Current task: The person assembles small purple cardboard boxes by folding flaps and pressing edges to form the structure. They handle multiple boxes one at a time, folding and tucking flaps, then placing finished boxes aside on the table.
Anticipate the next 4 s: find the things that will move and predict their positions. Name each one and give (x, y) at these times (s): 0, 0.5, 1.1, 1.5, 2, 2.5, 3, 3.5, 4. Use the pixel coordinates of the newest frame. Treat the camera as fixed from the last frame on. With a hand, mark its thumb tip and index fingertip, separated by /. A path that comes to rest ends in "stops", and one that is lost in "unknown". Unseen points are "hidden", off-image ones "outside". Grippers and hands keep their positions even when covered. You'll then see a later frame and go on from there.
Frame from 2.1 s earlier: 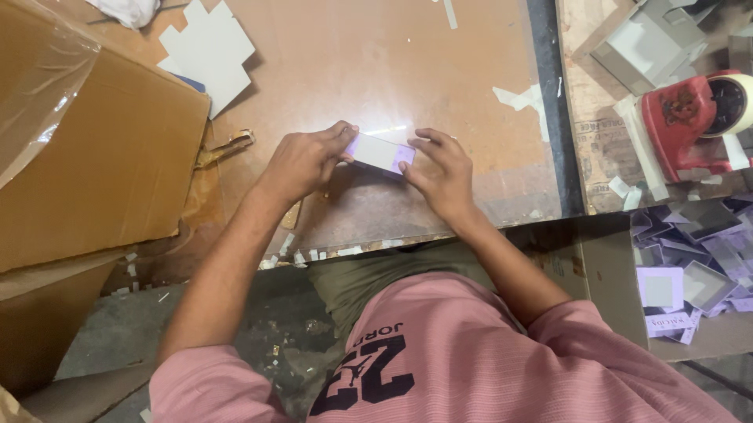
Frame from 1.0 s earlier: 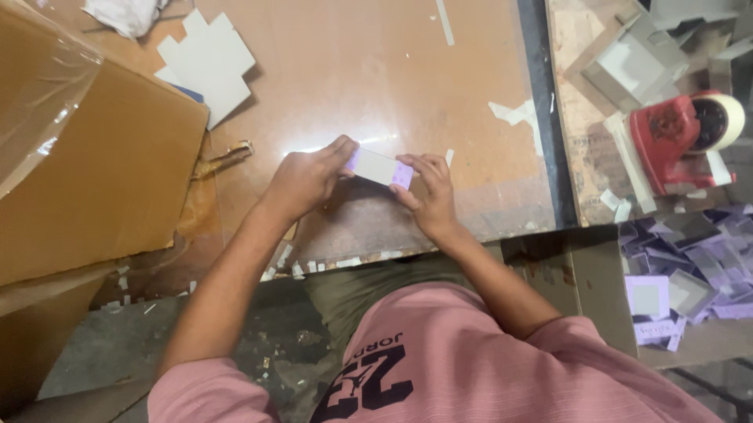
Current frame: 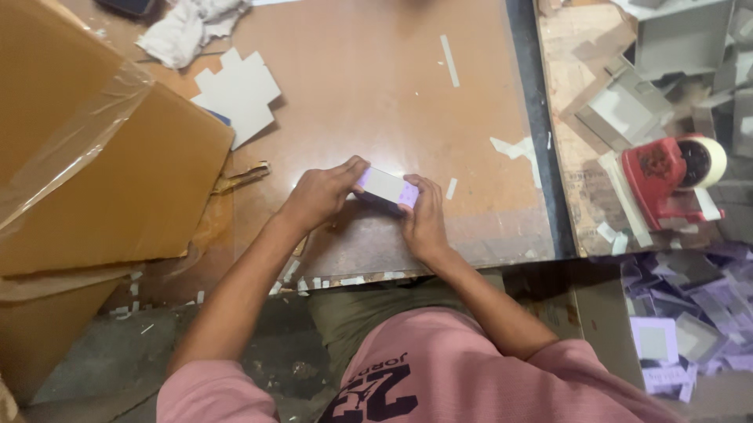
purple cardboard box tray: (386, 189) (382, 193) (424, 175) (453, 184) (441, 240) (442, 237) (438, 248) (482, 273) (482, 266)
flat wooden smoothing stick: (301, 244) (298, 251) (319, 203) (321, 199) (322, 205) stops
left hand: (349, 185)/(364, 165) (345, 187)/(360, 164) (330, 197)/(316, 182) (346, 206)/(333, 189) (421, 241)/(407, 197) (430, 228)/(408, 199) (435, 234)/(416, 206) (476, 264)/(460, 224) (469, 229)/(474, 222)
right hand: (400, 204)/(412, 180) (400, 205)/(409, 181) (480, 173)/(458, 163) (507, 184)/(479, 180) (477, 268)/(472, 227) (485, 243)/(478, 200) (449, 220)/(450, 210) (488, 232)/(491, 223) (516, 239)/(519, 251)

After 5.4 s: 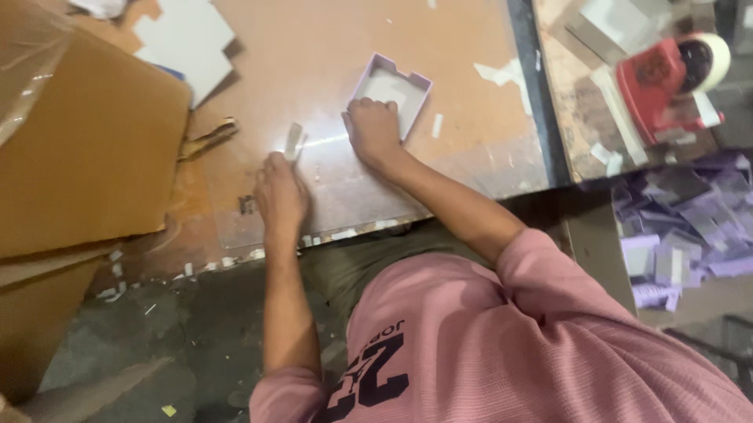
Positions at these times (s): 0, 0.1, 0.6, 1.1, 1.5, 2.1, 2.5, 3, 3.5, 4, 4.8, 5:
notched purple cardboard box: (392, 94) (385, 109) (380, 142) (375, 137) (360, 146) (361, 140) (358, 140) (357, 145) (350, 141) (358, 147) (358, 157) (347, 137)
flat wooden smoothing stick: (289, 153) (286, 159) (350, 125) (335, 126) (322, 126) (376, 173) (383, 163) (316, 124) (342, 151) (332, 128) (319, 137) (335, 138)
left hand: (288, 170)/(282, 159) (290, 175)/(283, 156) (341, 155)/(352, 120) (355, 161)/(369, 128) (311, 150)/(311, 136) (363, 184)/(377, 154) (372, 175)/(382, 141) (324, 158)/(325, 129) (337, 160)/(337, 133) (342, 159)/(351, 129) (313, 142)/(310, 113) (331, 154)/(332, 129)
right hand: (340, 120)/(355, 117) (347, 134)/(359, 137) (400, 168)/(388, 156) (397, 170)/(384, 160) (390, 179)/(376, 158) (392, 170)/(380, 167) (394, 166)/(379, 158) (387, 169)/(374, 156) (378, 178)/(368, 162) (380, 172)/(369, 160) (381, 172)/(369, 162) (375, 171)/(368, 161)

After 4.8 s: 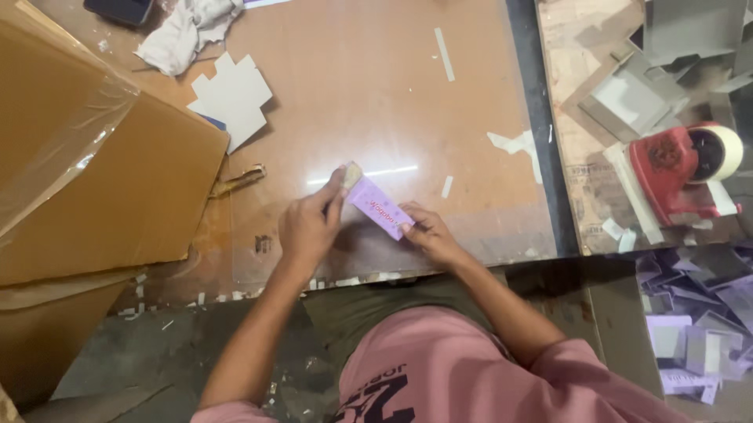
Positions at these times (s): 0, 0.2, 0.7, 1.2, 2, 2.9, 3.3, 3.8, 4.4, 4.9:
notched purple cardboard box: (379, 206) (371, 186) (371, 196) (368, 198) (367, 192) (357, 203) (362, 199) (358, 200) (354, 211) (352, 212)
flat wooden smoothing stick: (345, 184) (360, 186) (369, 199) (367, 199) (339, 180) (369, 222) (335, 177) (341, 197) (338, 204) (338, 203)
left hand: (339, 188)/(339, 162) (354, 201)/(357, 178) (367, 205)/(373, 178) (361, 210)/(369, 186) (347, 196)/(352, 180) (353, 226)/(363, 197) (344, 215)/(352, 187) (333, 209)/(334, 186) (338, 225)/(352, 197) (334, 211)/(335, 190)
right hand: (400, 220)/(389, 209) (394, 219)/(388, 208) (393, 219)/(383, 218) (386, 220)/(380, 226) (388, 214)/(377, 219) (375, 228)/(369, 228) (383, 226)/(371, 222) (374, 245)/(363, 229) (376, 235)/(367, 227) (382, 241)/(373, 232)

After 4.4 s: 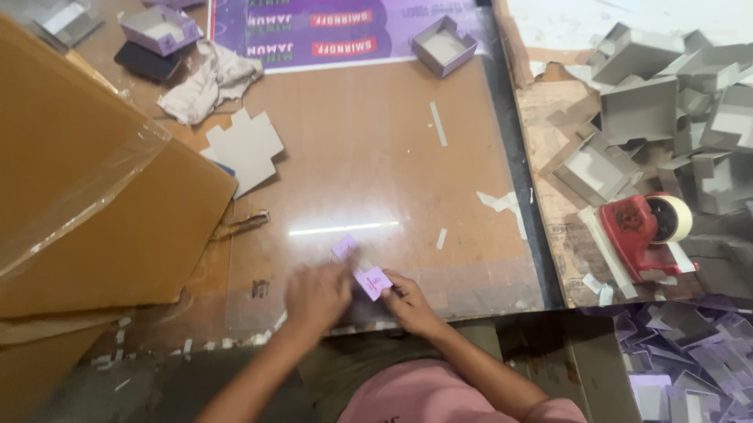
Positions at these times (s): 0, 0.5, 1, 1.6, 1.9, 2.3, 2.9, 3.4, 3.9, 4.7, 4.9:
notched purple cardboard box: (361, 268) (360, 268) (367, 267) (368, 259) (357, 254) (356, 255) (355, 251) (356, 257) (523, 326) (657, 344) (657, 344)
flat wooden smoothing stick: (352, 260) (353, 258) (313, 234) (345, 241) (398, 240) (357, 245) (288, 254) (296, 260) (305, 266) (296, 264) (296, 261)
left hand: (352, 279)/(365, 253) (349, 266)/(350, 246) (322, 243)/(323, 228) (344, 249)/(342, 245) (390, 257)/(392, 243) (348, 306)/(360, 293) (297, 266)/(295, 248) (344, 246)/(354, 243) (298, 270)/(303, 253) (293, 272)/(291, 258) (294, 270)/(291, 256)
right hand: (382, 291)/(372, 284) (388, 297)/(380, 288) (387, 286)/(381, 270) (372, 299)/(394, 226) (377, 285)/(409, 219) (377, 293)/(396, 226) (378, 289)/(396, 231) (380, 293)/(395, 232) (526, 361)/(568, 320) (550, 301)/(569, 285) (456, 272)/(462, 244)

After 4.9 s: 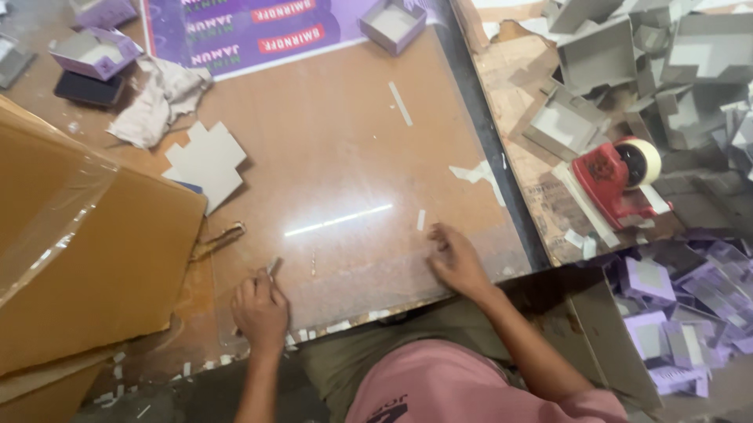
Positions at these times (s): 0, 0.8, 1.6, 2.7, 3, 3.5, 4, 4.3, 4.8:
notched purple cardboard box: (392, 24) hidden hidden hidden hidden hidden (356, 61) (338, 126) (375, 242)
flat wooden smoothing stick: (271, 274) (272, 278) (277, 279) (329, 223) (328, 205) (323, 194) (325, 188) (316, 175) (355, 226)
left hand: (271, 283)/(264, 270) (281, 279)/(274, 267) (285, 279)/(279, 270) (340, 210)/(334, 210) (336, 190)/(327, 193) (334, 183)/(325, 184) (335, 174)/(323, 177) (323, 165)/(312, 171) (342, 254)/(352, 221)
right hand: (434, 257)/(436, 229) (381, 237)/(384, 229) (384, 233)/(384, 229) (337, 210)/(339, 202) (335, 181)/(344, 184) (340, 164)/(341, 162) (350, 86)/(369, 71) (351, 161)/(370, 154) (393, 267)/(383, 260)

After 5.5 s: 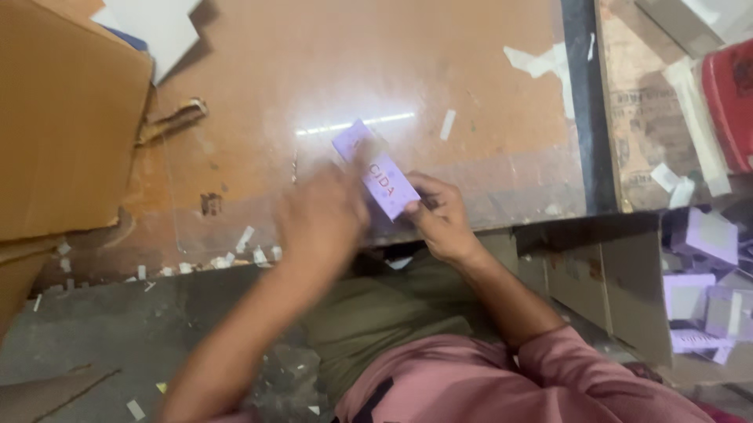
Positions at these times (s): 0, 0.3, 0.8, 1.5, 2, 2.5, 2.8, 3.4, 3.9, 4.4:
notched purple cardboard box: (375, 170) (378, 173) (361, 161) (359, 157) (361, 171) (357, 162) (361, 164) (372, 190) (366, 167) (369, 174)
flat wooden smoothing stick: (360, 159) (358, 159) (395, 193) (339, 149) (341, 140) (337, 153) (393, 203) (348, 146) (363, 182) (376, 171)
left hand: (359, 186)/(369, 137) (362, 174)/(352, 135) (369, 211)/(384, 175) (323, 165)/(324, 139) (343, 181)/(353, 141) (321, 179)/(327, 153) (365, 204)/(381, 168) (329, 162)/(336, 131) (352, 200)/(355, 168) (365, 180)/(376, 142)
right hand: (412, 207)/(396, 195) (409, 200)/(393, 190) (397, 205)/(387, 189) (389, 210)/(381, 202) (385, 207)/(371, 196) (395, 223)/(383, 194) (388, 218)/(379, 192) (393, 216)/(380, 202) (395, 219)/(387, 195) (393, 207)/(380, 189)

